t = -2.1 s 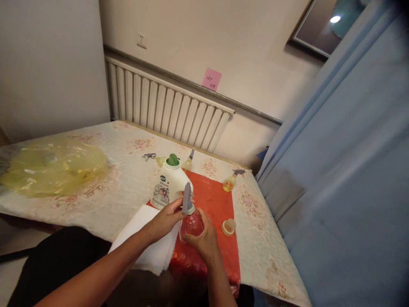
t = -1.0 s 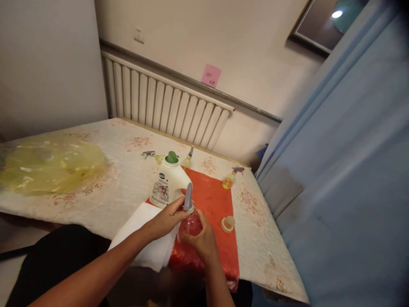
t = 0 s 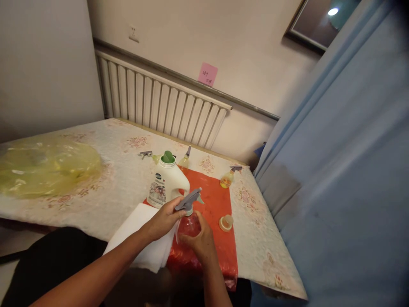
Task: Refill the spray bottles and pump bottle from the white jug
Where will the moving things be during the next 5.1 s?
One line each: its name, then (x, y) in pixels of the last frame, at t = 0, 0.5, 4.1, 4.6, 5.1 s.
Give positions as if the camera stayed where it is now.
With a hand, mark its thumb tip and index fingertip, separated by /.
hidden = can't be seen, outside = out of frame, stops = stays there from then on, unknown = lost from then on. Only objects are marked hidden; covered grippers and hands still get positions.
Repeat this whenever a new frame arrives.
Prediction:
clear pink spray bottle: (189, 223) (191, 223) (192, 178) stops
yellow spray bottle with grey trigger: (156, 159) (156, 159) (160, 167) (162, 168) (167, 163)
left hand: (188, 212)/(191, 205) (192, 210)/(193, 194) (148, 160)/(150, 161) (152, 166)/(155, 164) (161, 158)/(162, 157)

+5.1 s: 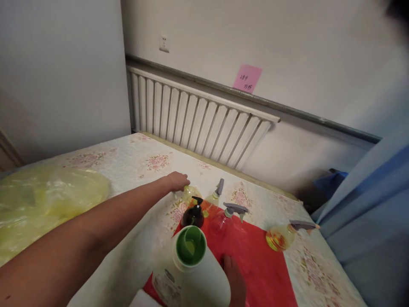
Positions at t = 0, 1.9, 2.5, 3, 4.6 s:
yellow spray bottle with grey trigger: (190, 194) (200, 192) (198, 193) (198, 194) (197, 201)
left hand: (182, 191)/(184, 188) (202, 188)/(207, 188) (206, 185)/(206, 184) (209, 175)/(199, 177) (201, 186)/(203, 186)

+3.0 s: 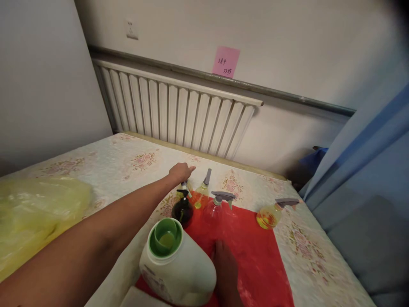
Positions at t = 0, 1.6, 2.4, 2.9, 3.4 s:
yellow spray bottle with grey trigger: (185, 188) (184, 194) (191, 201) (191, 199) (187, 188)
left hand: (195, 167)/(186, 171) (187, 180)/(189, 179) (186, 195)/(191, 193) (185, 196)/(190, 191) (183, 195)/(188, 182)

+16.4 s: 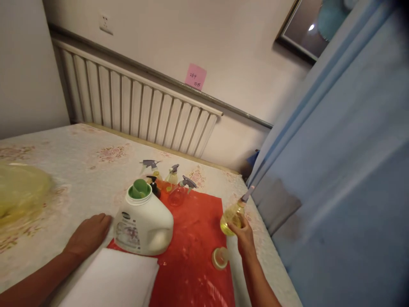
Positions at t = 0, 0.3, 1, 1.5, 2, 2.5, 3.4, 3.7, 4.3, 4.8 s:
yellow ribbed spray bottle: (232, 219) (226, 257) outside outside outside outside (177, 277) (181, 224) (169, 195) (169, 193)
grey spray head with orange nozzle: (247, 195) (242, 221) (182, 284) (160, 286) (149, 276) (139, 262) (27, 264) (6, 264) (19, 260) (20, 260)
right hand: (228, 221)/(235, 212) (224, 268)/(228, 240) outside outside/(166, 302) outside/(166, 301) outside/(165, 300) (170, 303)/(178, 250) (176, 240)/(178, 212) (175, 209)/(174, 183) (177, 207)/(172, 182)

